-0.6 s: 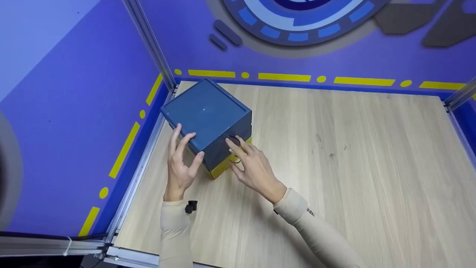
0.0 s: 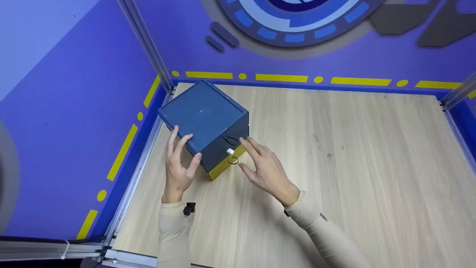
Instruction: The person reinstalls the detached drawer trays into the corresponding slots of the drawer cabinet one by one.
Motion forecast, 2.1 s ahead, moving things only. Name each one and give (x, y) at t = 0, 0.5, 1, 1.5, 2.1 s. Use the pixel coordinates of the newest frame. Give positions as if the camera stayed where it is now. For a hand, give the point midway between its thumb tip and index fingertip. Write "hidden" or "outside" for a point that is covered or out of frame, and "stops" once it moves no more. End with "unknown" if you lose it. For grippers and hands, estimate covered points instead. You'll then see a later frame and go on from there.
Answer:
blue and yellow drawer cabinet: (207, 127) (207, 127) (207, 127) (212, 126) (240, 125)
left hand: (200, 148) (199, 145) (198, 147) (203, 146) (223, 142)
right hand: (243, 154) (249, 129) (238, 120) (243, 123) (270, 132)

